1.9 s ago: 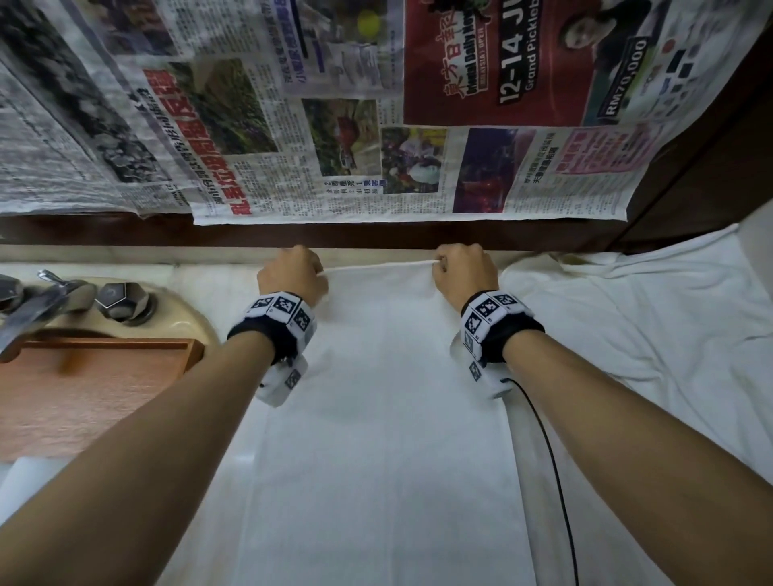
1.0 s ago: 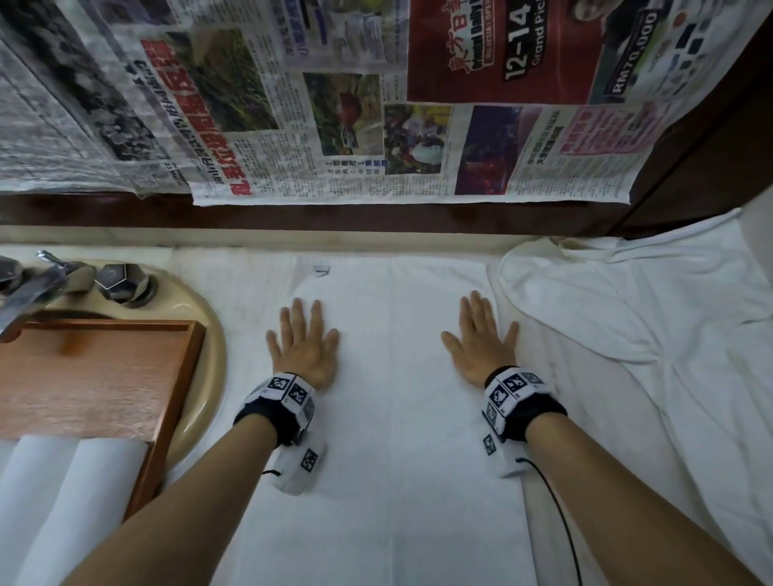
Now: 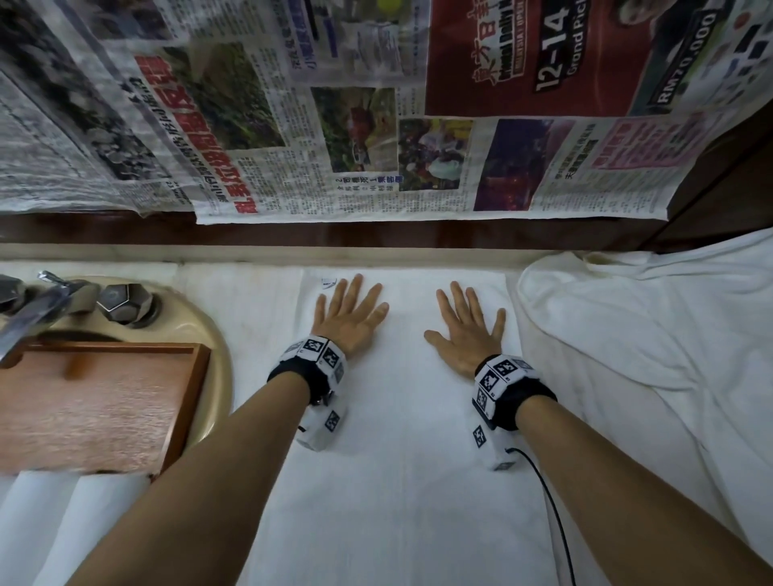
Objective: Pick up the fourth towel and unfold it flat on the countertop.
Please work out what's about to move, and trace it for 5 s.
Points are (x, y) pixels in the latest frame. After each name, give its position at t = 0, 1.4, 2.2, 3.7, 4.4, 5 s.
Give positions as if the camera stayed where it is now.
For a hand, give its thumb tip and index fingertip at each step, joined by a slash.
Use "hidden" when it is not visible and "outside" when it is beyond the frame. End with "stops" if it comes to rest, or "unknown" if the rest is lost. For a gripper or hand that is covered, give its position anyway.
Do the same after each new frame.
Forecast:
white hand towel: (405, 423) (405, 475) (403, 521) (401, 534) (407, 468) (410, 446)
left hand: (383, 308)/(377, 285) (368, 444)/(362, 401) outside/(378, 528) outside/(294, 552) (356, 422)/(343, 388) (394, 363)/(379, 338)
right hand: (427, 331)/(439, 293) (446, 469)/(461, 417) outside/(427, 536) outside/(493, 567) (454, 431)/(468, 389) (429, 378)/(443, 338)

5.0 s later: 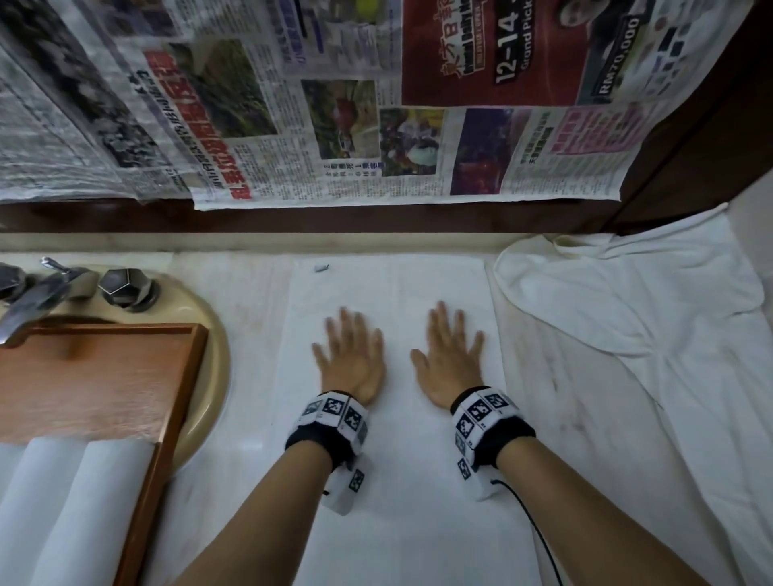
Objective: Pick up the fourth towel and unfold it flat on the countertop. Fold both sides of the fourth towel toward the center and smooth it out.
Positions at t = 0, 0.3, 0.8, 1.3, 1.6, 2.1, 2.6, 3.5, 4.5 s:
white hand towel: (396, 413) (397, 411) (394, 410) (395, 418) (390, 424) (376, 432) (343, 428) (338, 395) (338, 399)
left hand: (381, 337)/(366, 316) (348, 313)/(322, 301) (319, 323)/(315, 292) (320, 323)/(316, 292) (335, 315)/(329, 299) (430, 388)/(414, 401) (332, 346)/(326, 372) (283, 346)/(282, 364) (282, 355)/(285, 376)
right hand: (413, 351)/(426, 315) (435, 329)/(464, 302) (460, 285)/(459, 266) (460, 273)/(465, 269) (407, 265)/(424, 261) (403, 258)/(400, 254) (353, 239)/(351, 240) (331, 260)/(330, 257) (315, 324)/(302, 293)

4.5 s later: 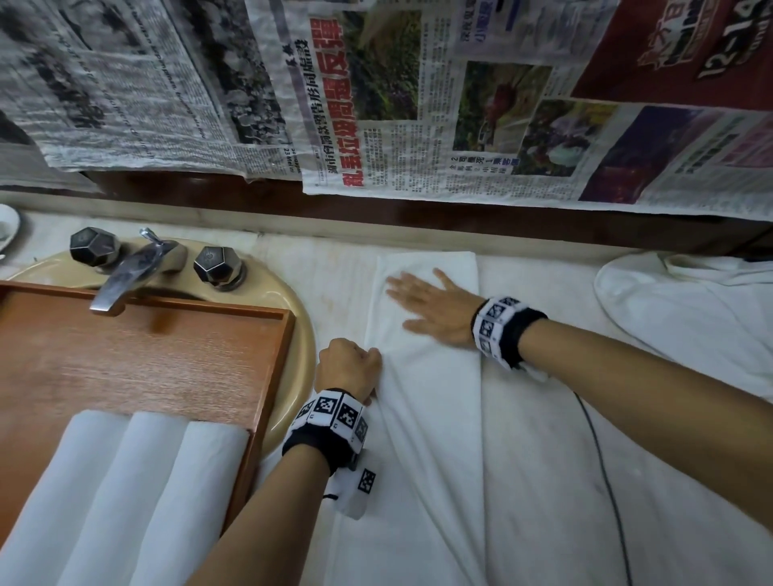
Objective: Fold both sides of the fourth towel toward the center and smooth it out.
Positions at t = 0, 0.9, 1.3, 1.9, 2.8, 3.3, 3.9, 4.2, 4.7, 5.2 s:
white hand towel: (425, 405) (423, 475) (417, 500) (420, 520) (411, 533) (414, 540) (415, 552) (412, 550) (410, 543) (408, 529)
left hand: (371, 352)/(372, 373) (412, 432)/(414, 426) outside outside outside outside outside outside outside outside
right hand: (406, 323)/(391, 288) (473, 497)/(460, 463) (471, 554)/(467, 469) outside/(470, 481) (485, 584)/(468, 520) outside outside outside outside outside

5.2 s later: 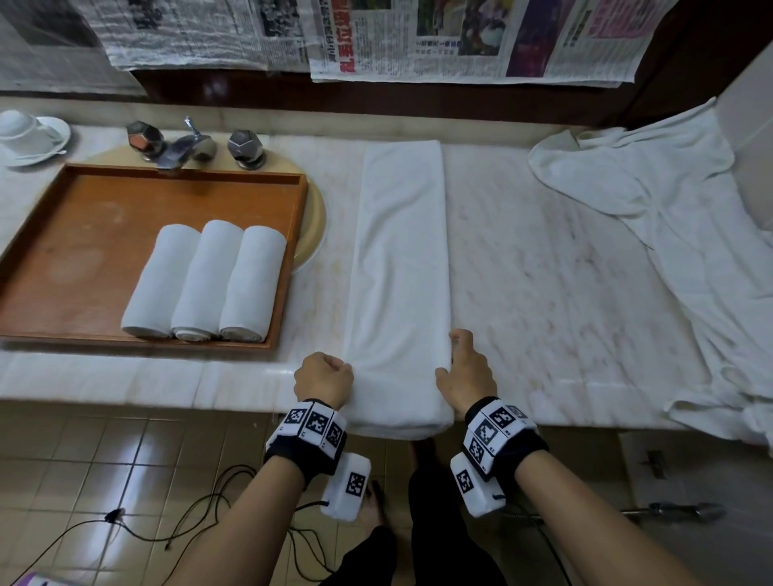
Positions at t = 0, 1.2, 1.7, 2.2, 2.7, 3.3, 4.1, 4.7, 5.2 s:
white hand towel: (400, 283) (399, 276) (399, 274) (400, 274) (404, 261) (405, 256) (411, 242) (410, 240) (409, 259)
left hand: (343, 363)/(341, 365) (344, 368)/(345, 379) (349, 328)/(350, 332) (351, 290)/(342, 287) (412, 216)/(384, 202) (388, 185)/(358, 185) (409, 201)/(401, 179) (415, 199)/(410, 176) (393, 269)/(388, 242)
right hand: (440, 369)/(452, 338) (349, 295)/(344, 306) (365, 269)/(349, 278) (374, 251)/(362, 230) (425, 230)/(436, 211) (440, 218)/(429, 191) (432, 204)/(442, 180) (421, 215)/(428, 189) (436, 280)/(446, 251)

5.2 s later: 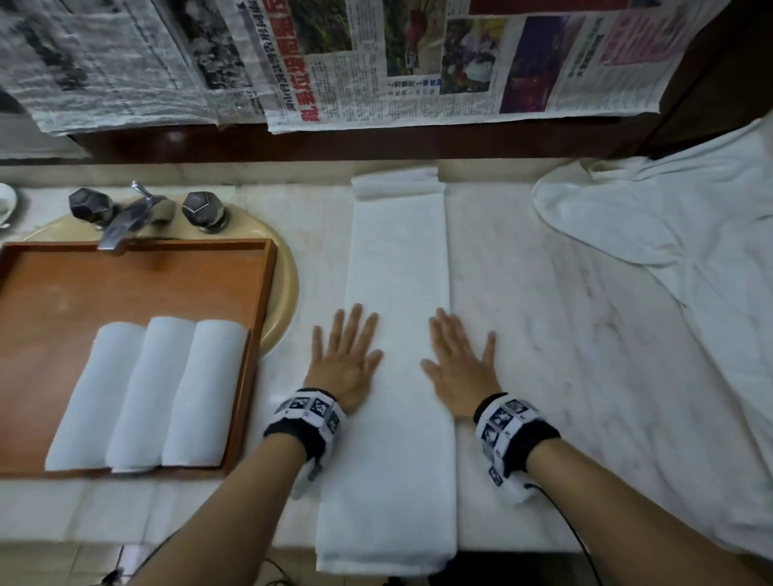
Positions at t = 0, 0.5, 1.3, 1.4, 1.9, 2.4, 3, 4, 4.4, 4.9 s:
white hand towel: (395, 336) (393, 345) (388, 361) (387, 362) (387, 360) (386, 357) (390, 350) (389, 332) (389, 340) (389, 346)
left hand: (376, 351)/(369, 316) (333, 403)/(321, 367) (330, 467)/(324, 456) (332, 471)/(324, 462) (325, 472)/(323, 485) (315, 474)/(304, 466) (363, 397)/(346, 357) (370, 435)/(366, 390) (347, 442)/(337, 399) (363, 465)/(354, 418)
right hand: (427, 361)/(438, 322) (439, 416)/(463, 375) (333, 414)/(330, 421) (335, 409)/(329, 420) (340, 403)/(332, 411) (355, 423)/(349, 385) (400, 406)/(417, 363) (402, 447)/(412, 397) (422, 450)/(440, 403) (419, 469)/(432, 418)

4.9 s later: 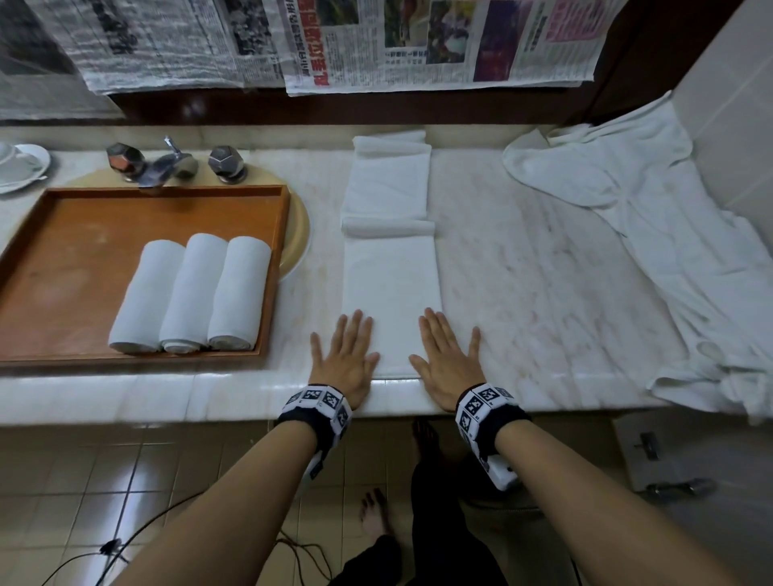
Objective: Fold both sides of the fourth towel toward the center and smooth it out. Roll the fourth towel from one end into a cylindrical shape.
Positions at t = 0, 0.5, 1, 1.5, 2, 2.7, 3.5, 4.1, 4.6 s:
left hand: (371, 352)/(362, 319) (367, 379)/(362, 365) (354, 367)/(351, 360) (352, 358)/(352, 361) (364, 368)/(361, 366) (357, 364)/(356, 359) (369, 367)/(364, 360) (365, 355)/(365, 353) (363, 361)/(370, 359)
right hand: (417, 354)/(426, 317) (418, 381)/(416, 369) (442, 359)/(436, 358) (446, 352)/(439, 357) (433, 385)/(436, 381) (439, 354)/(431, 350) (429, 363)/(425, 359) (433, 358)/(430, 353) (420, 373)/(423, 370)

